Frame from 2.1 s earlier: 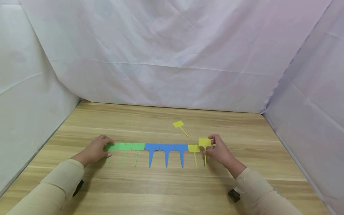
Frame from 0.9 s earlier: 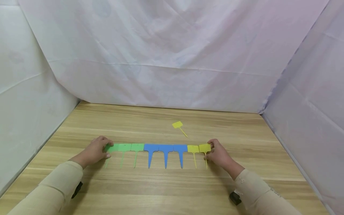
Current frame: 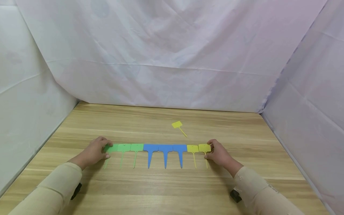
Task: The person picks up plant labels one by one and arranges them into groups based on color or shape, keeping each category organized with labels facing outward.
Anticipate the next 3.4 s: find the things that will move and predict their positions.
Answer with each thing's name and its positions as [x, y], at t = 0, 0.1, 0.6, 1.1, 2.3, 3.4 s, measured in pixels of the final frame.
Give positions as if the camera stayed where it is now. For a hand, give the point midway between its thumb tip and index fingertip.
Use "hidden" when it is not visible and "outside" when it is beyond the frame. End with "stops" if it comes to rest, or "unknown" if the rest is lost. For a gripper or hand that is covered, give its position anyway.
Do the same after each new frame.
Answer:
right hand: [207, 152] [207, 151] [207, 152] [207, 152] [206, 152] [199, 130]

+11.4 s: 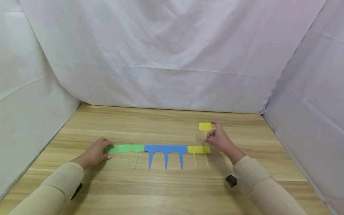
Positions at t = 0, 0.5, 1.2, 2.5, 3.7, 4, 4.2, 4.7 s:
yellow T-shaped plant label: hidden [209, 133] [213, 139] [217, 148] stops

